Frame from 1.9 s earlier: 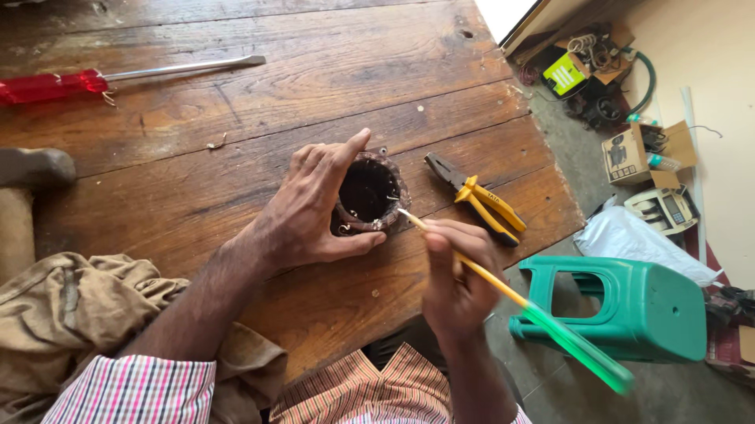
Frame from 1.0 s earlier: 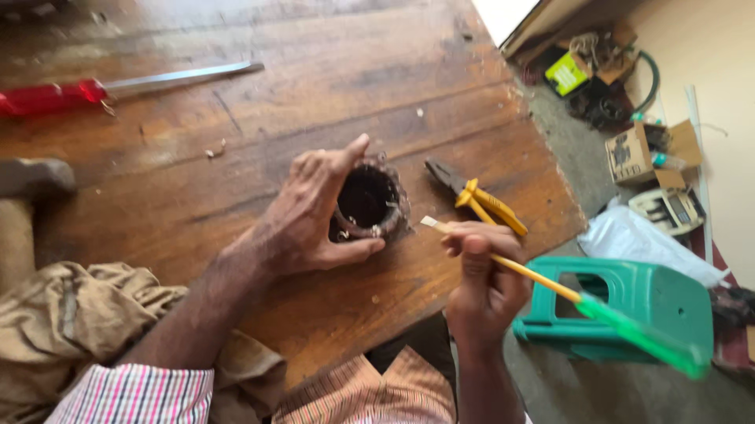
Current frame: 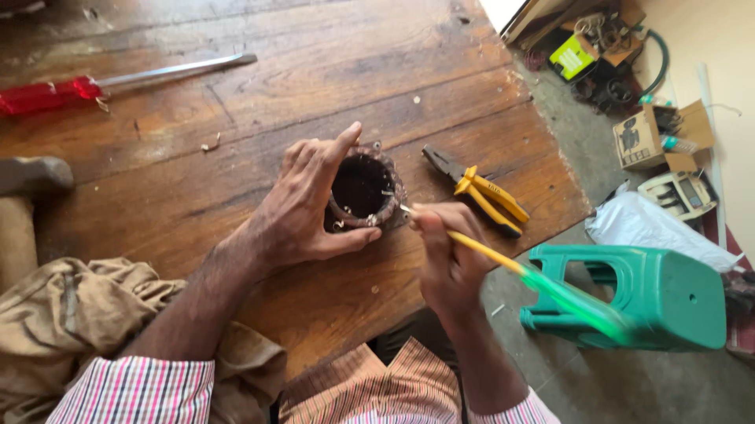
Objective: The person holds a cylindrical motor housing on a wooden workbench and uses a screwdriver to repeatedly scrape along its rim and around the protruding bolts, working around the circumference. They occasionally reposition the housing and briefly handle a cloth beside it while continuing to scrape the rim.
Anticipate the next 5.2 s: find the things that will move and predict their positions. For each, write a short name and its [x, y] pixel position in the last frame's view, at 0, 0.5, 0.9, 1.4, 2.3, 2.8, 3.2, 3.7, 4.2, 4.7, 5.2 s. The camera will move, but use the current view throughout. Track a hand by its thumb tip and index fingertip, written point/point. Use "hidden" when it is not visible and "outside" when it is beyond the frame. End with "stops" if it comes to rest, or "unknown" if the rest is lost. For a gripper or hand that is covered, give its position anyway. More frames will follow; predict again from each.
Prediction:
green-handled screwdriver with yellow shaft: [498, 258] [489, 256] [524, 269] [516, 230] [494, 258] [483, 239] [487, 259] [479, 241] [487, 238] [487, 236] [520, 246]
dark brown cylindrical motor housing: [365, 190] [364, 189] [363, 191] [364, 190] [368, 186] [384, 182] stops
left hand: [375, 239]/[353, 125] [376, 242]/[352, 129] [375, 241]/[352, 127] [375, 239]/[352, 130] [389, 238]/[350, 121] [420, 206]/[367, 113] [422, 209]/[364, 114] [424, 215]/[360, 111] [427, 221]/[368, 114] stops
right hand: [438, 220]/[427, 220] [430, 217]/[424, 213] [441, 218]/[427, 214] [535, 221]/[552, 181] [681, 382]/[582, 322] [630, 310]/[551, 302] [623, 348]/[557, 336] [598, 313]/[559, 314] [614, 311]/[572, 308] [652, 300]/[590, 302] [662, 323]/[587, 307]

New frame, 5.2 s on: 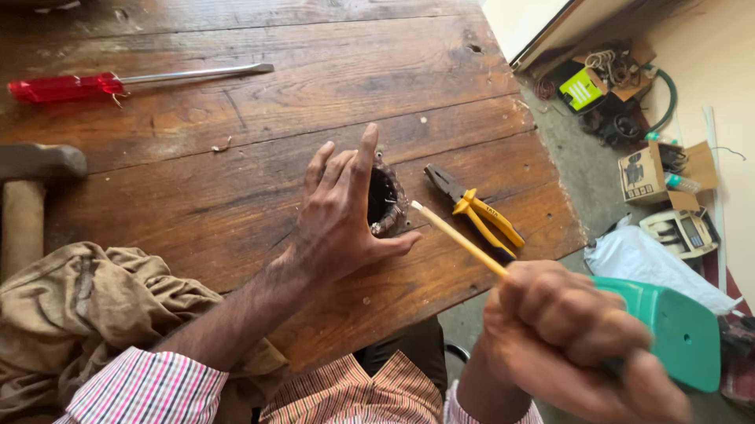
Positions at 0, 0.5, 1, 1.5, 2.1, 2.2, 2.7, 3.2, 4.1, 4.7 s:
green-handled screwdriver with yellow shaft: [501, 273] [505, 280] [485, 267] [463, 242] [461, 243] [461, 243] [461, 244] [461, 245] [540, 244] [525, 248]
left hand: [420, 243]/[368, 132] [417, 240]/[371, 127] [414, 243]/[373, 129] [409, 229]/[375, 123] stops
right hand: [626, 361]/[562, 339] [618, 320]/[557, 328] [602, 321]/[533, 319] [492, 244]/[477, 249] [491, 246]/[476, 251] [490, 247]/[475, 250] [491, 247]/[475, 251] [491, 250]/[475, 252] [540, 260]/[568, 251] [487, 239]/[492, 236]

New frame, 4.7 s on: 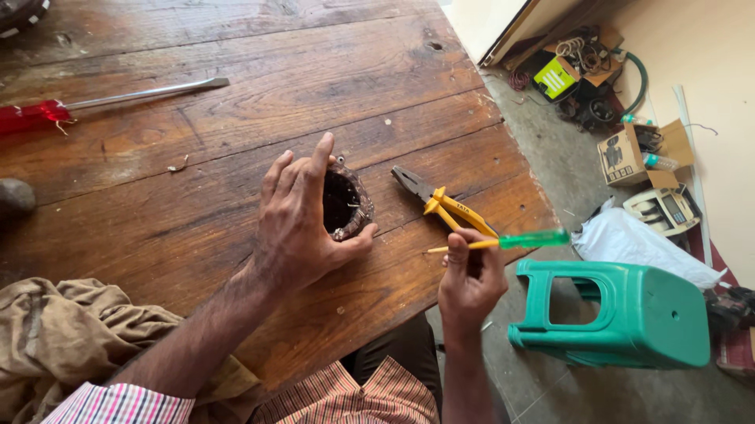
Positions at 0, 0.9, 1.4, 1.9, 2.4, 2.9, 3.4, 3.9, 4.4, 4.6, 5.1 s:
green-handled screwdriver with yellow shaft: [492, 243] [460, 259] [485, 284] [475, 261] [451, 262] [443, 265] [485, 288] [485, 281] [464, 259] [447, 249] [482, 283]
right hand: [453, 237]/[459, 233] [399, 231]/[424, 227] [397, 232]/[417, 234] [398, 227]/[420, 230] [383, 233]/[397, 234] [386, 235]/[403, 235] [388, 231]/[403, 233] [393, 225]/[407, 222] [385, 224]/[399, 225] [380, 224]/[388, 222] [381, 230]/[391, 225]

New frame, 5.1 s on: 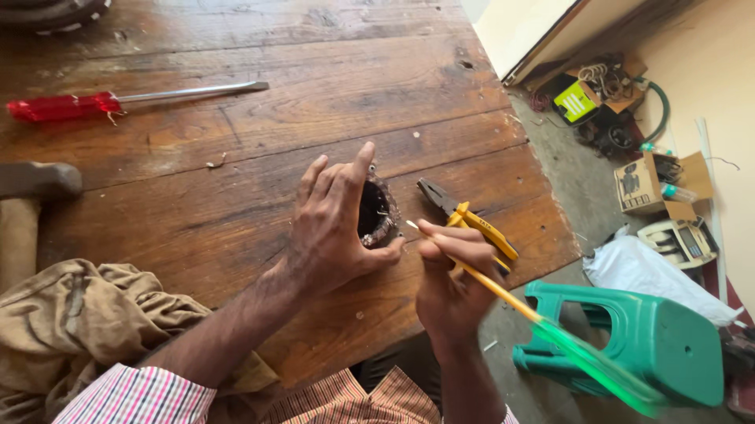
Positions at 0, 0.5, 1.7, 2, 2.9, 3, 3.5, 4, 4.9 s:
green-handled screwdriver with yellow shaft: [512, 302] [513, 290] [476, 275] [472, 255] [489, 267] [530, 293] [529, 295] [529, 291] [529, 304]
left hand: [401, 241]/[364, 143] [401, 244]/[366, 147] [405, 247]/[367, 148] [403, 245]/[365, 148] [396, 242]/[364, 144] [401, 246]/[363, 148] [400, 247]/[366, 148] [401, 249]/[367, 149] [415, 263]/[369, 142]
right hand: [413, 241]/[424, 237] [416, 236]/[428, 233] [400, 232]/[406, 229] [400, 231]/[404, 225] [409, 227]/[418, 229] [416, 227]/[421, 230] [418, 231]/[429, 232] [418, 234]/[429, 231] [466, 265]/[469, 263]

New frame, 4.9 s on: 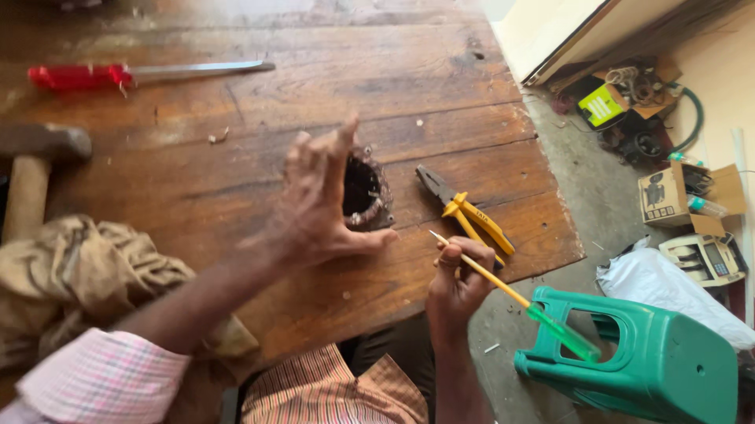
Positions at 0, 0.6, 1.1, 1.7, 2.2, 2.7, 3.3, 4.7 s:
green-handled screwdriver with yellow shaft: [510, 292] [515, 301] [505, 312] [441, 314] [449, 263] [443, 233] [455, 227] [451, 215]
dark brown cylindrical motor housing: [361, 191] [354, 197] [354, 197] [345, 196] [342, 193] stops
crumpled tan cloth: [100, 289] [138, 323] [118, 298] stops
left hand: [395, 242]/[351, 114] [150, 286]/[140, 289] [238, 277]/[187, 241] [356, 249]/[356, 155] [349, 249]/[348, 158] [335, 214]/[349, 157] [333, 214]/[351, 158] [336, 217]/[341, 187]
right hand: [449, 248]/[454, 248] [457, 259]/[462, 256] [466, 254]/[478, 252] [389, 270]/[412, 263] [385, 237]/[405, 234] [396, 228]/[404, 222] [398, 222]/[410, 220] [409, 224]/[413, 214]

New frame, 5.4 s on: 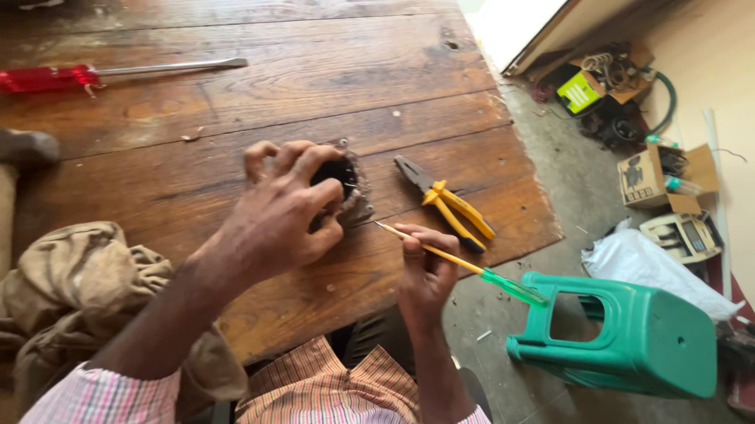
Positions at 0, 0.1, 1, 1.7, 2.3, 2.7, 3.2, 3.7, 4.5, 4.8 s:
green-handled screwdriver with yellow shaft: [462, 263] [462, 260] [479, 262] [479, 262] [477, 257] [476, 256] [473, 261] [440, 284] [349, 312] [351, 305]
crumpled tan cloth: [94, 304] [94, 304] [94, 304] [94, 304] [94, 304] [120, 305] [129, 313] [127, 287] stops
left hand: [335, 228]/[333, 208] [332, 227]/[329, 204] [344, 240]/[331, 224] [344, 220]/[333, 214] [331, 219]/[315, 194] [143, 314]/[141, 301] [177, 273]/[128, 252] [316, 191]/[299, 170] [310, 155]/[311, 134] [307, 157]/[316, 145]
right hand: [410, 239]/[418, 236] [410, 238]/[417, 235] [428, 242]/[430, 240] [430, 241]/[433, 237] [429, 239]/[432, 235] [429, 237]/[431, 238] [428, 239]/[431, 239] [399, 256]/[396, 249] [329, 271]/[336, 269] [328, 266]/[334, 262]

